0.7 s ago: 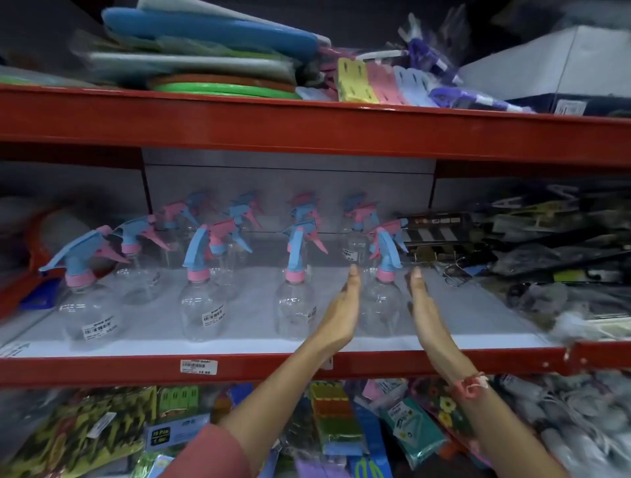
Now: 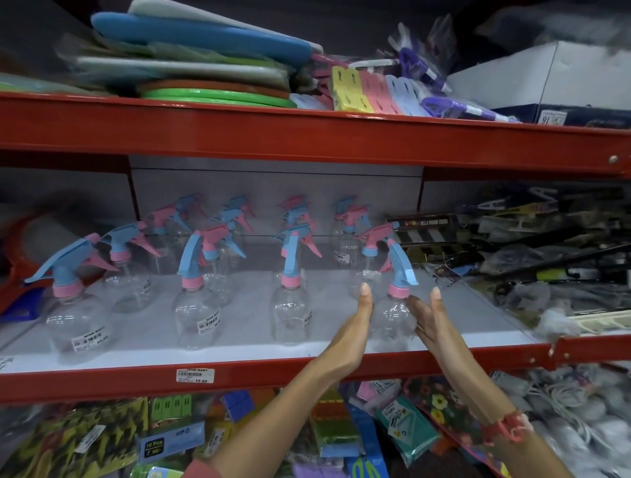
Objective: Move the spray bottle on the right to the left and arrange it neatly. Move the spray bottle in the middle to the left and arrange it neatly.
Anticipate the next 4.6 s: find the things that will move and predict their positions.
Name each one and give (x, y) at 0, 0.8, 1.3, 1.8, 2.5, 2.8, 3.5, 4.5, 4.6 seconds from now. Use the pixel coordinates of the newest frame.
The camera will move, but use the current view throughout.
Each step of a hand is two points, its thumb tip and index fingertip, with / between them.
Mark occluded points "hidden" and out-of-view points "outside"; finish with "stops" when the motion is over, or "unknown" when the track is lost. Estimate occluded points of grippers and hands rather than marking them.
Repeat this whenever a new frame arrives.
clear spray bottle with blue and pink trigger: (291, 291) (289, 291) (289, 305) stops
clear spray bottle with blue and pink trigger: (194, 293) (194, 293) (194, 293) (194, 293) (189, 304) (187, 307) stops
clear spray bottle with blue and pink trigger: (72, 300) (72, 300) (72, 300) (72, 300) (72, 300) (72, 300) (71, 303) (68, 311) (66, 311)
left hand: (368, 289)/(377, 295) (249, 282)/(274, 288) (239, 296)/(267, 306) (141, 305)/(183, 301) (107, 294)/(172, 313) (95, 299)/(167, 318) outside/(44, 309) outside/(37, 337) outside/(41, 330)
right hand: (435, 292)/(406, 293) (311, 278)/(306, 290) (320, 297)/(307, 303) (261, 303)/(246, 297) (213, 291)/(218, 305) (209, 300)/(214, 308) (60, 295)/(90, 299) (91, 279)/(110, 298) (91, 284)/(108, 302)

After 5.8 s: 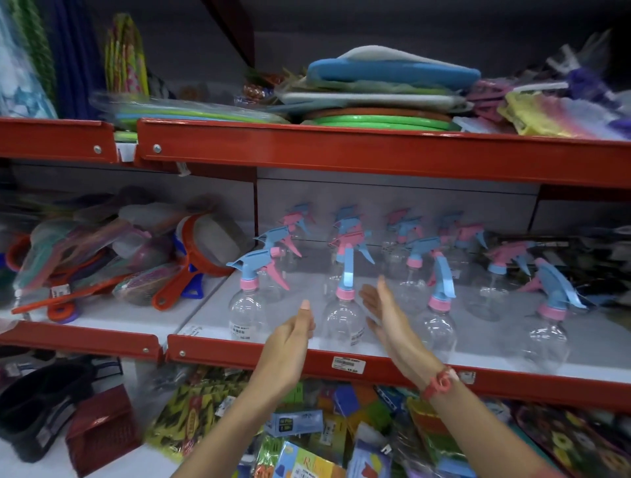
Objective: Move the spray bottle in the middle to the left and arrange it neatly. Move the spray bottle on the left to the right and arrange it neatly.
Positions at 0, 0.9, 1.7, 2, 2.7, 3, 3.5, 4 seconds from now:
left hand: (309, 298)/(323, 318) (312, 282)/(334, 304) (418, 315)/(424, 335) (430, 295)/(413, 319) (418, 294)/(408, 311) (425, 295)/(411, 310) (504, 322)/(509, 329) (565, 311)/(527, 328)
right hand: (376, 280)/(358, 286) (389, 290)/(365, 314) (490, 287)/(451, 295) (483, 287)/(438, 304) (501, 301)/(450, 321) (507, 302)/(455, 320) outside/(597, 312) (599, 298)/(533, 307)

